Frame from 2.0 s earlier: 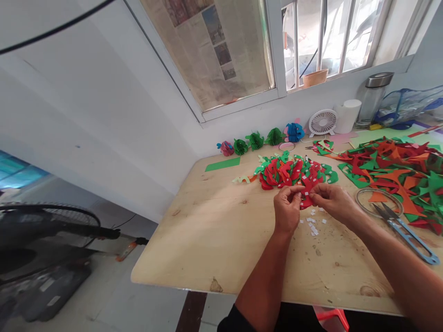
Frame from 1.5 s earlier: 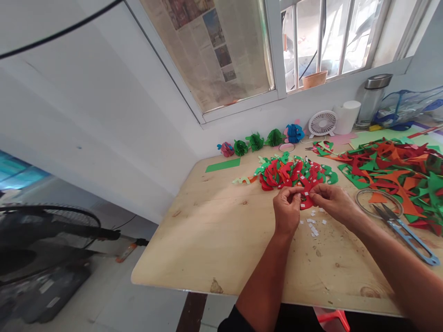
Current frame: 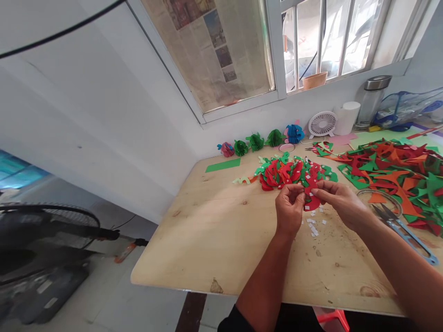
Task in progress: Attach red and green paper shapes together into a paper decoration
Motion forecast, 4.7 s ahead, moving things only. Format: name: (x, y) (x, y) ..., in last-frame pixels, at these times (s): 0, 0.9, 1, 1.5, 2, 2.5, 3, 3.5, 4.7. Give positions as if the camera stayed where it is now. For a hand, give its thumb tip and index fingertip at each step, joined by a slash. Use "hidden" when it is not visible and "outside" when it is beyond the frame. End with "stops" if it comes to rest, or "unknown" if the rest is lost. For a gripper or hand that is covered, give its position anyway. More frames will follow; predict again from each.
red and green paper decoration: (310, 196) (308, 197) (308, 198) (310, 199) (311, 200) (309, 198) (304, 192) (302, 193) (304, 204)
left hand: (307, 194)/(304, 190) (306, 192)/(302, 189) (306, 192)/(302, 189) (308, 192)/(305, 194) (312, 194)/(309, 196) (310, 193)/(308, 195) (301, 189)/(300, 184) (297, 187)/(298, 185) (293, 185)/(296, 191)
right hand: (310, 189)/(313, 195) (306, 193)/(312, 197) (306, 192)/(311, 198) (307, 193)/(308, 196) (310, 189)/(308, 191) (309, 190)/(306, 193) (306, 194)/(305, 194) (306, 196)/(303, 197) (301, 198)/(304, 205)

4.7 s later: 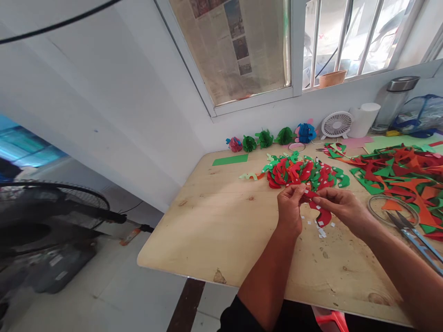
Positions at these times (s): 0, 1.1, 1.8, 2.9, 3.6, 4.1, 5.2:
red and green paper decoration: (316, 204) (323, 204) (322, 205) (316, 195) (316, 197) (315, 195) (322, 191)
left hand: (305, 184)/(307, 190) (307, 187)/(312, 187) (315, 190)/(312, 195) (314, 189)/(312, 195) (314, 188)/(312, 195) (311, 187)/(309, 192) (319, 193)/(317, 191)
right hand: (312, 198)/(315, 205) (319, 199)/(318, 202) (317, 197)/(316, 203) (319, 191)/(319, 199) (316, 194)/(317, 202) (319, 191)/(321, 201) (324, 188)/(325, 196)

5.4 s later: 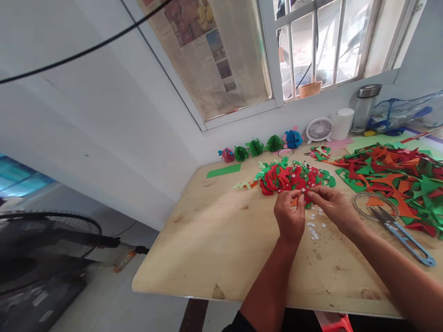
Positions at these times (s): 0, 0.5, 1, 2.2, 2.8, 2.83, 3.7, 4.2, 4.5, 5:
red and green paper decoration: (307, 196) (305, 199) (305, 199) (304, 198) (306, 193) (306, 192) (305, 191) (301, 198) (310, 202) (310, 206)
left hand: (302, 197)/(302, 194) (300, 196)/(303, 194) (301, 197)/(303, 195) (298, 197)/(302, 198) (292, 199)/(298, 199) (292, 200)/(298, 200) (293, 192)/(295, 191) (299, 194)/(293, 186) (301, 197)/(297, 187) (299, 196)/(301, 193)
right hand: (306, 193)/(310, 202) (306, 197)/(305, 202) (306, 199)/(306, 202) (306, 199)/(306, 204) (309, 193)/(310, 199) (309, 193)/(309, 199) (311, 192)/(311, 194) (304, 195)/(303, 197) (307, 192)/(306, 194) (304, 196)/(302, 197)

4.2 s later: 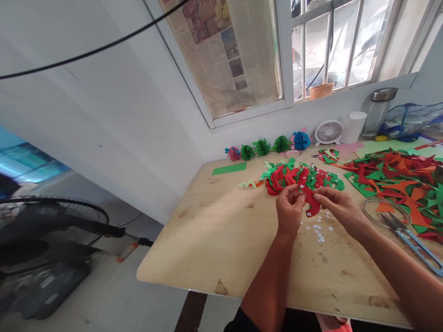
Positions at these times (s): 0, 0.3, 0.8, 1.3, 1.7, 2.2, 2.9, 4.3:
red and green paper decoration: (309, 199) (318, 203) (318, 207) (316, 206) (315, 203) (314, 203) (316, 204) (330, 198)
left hand: (307, 196)/(301, 187) (309, 198)/(305, 188) (307, 197)/(309, 194) (304, 198)/(309, 194) (307, 196)/(311, 194) (308, 197)/(311, 196) (307, 197)/(311, 195) (330, 210)/(326, 202)
right hand: (313, 196)/(311, 198) (315, 194)/(315, 196) (312, 197)/(309, 198) (314, 198)/(310, 198) (316, 200)/(311, 201) (315, 202)/(311, 202) (315, 200)/(312, 202) (332, 185)/(333, 183)

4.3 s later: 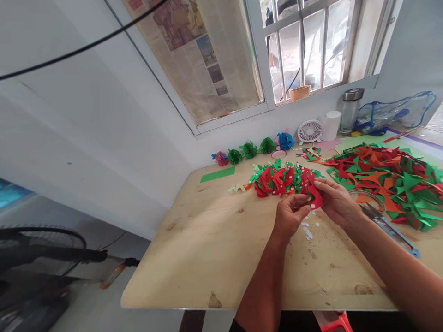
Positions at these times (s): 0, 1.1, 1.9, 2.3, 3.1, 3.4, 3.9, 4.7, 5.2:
red and green paper decoration: (314, 196) (304, 191) (303, 185) (302, 185) (297, 190) (299, 188) (305, 184) stops
left hand: (314, 207)/(310, 199) (302, 201)/(302, 193) (302, 202)/(304, 193) (300, 201)/(300, 198) (293, 201)/(297, 200) (293, 200)/(296, 200) (292, 198)/(294, 203) (299, 199)/(297, 197) (302, 201)/(301, 194)
right hand: (314, 183)/(315, 180) (305, 189)/(306, 186) (302, 190)/(303, 196) (302, 190)/(306, 199) (299, 195)/(308, 205) (300, 194)/(309, 204) (307, 187)/(305, 189) (305, 191)/(300, 191) (306, 192)/(306, 190)

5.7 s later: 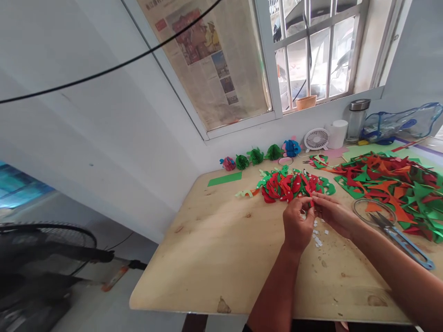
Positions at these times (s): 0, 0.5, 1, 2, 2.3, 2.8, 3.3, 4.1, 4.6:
red and green paper decoration: (310, 203) (312, 207) (310, 206) (305, 196) (307, 198) (303, 194) stops
left hand: (313, 210)/(315, 201) (313, 212)/(318, 201) (313, 210)/(315, 201) (304, 202)/(301, 199) (311, 205)/(305, 201) (309, 204)/(305, 200) (302, 201)/(301, 198) (294, 199)/(295, 197) (291, 197)/(295, 196)
right hand: (312, 198)/(310, 197) (312, 201)/(312, 201) (312, 201)/(311, 201) (313, 196)/(311, 192) (313, 195)/(313, 191) (313, 200)/(308, 191) (314, 199)/(309, 189) (317, 194)/(315, 187) (317, 192)/(316, 186)

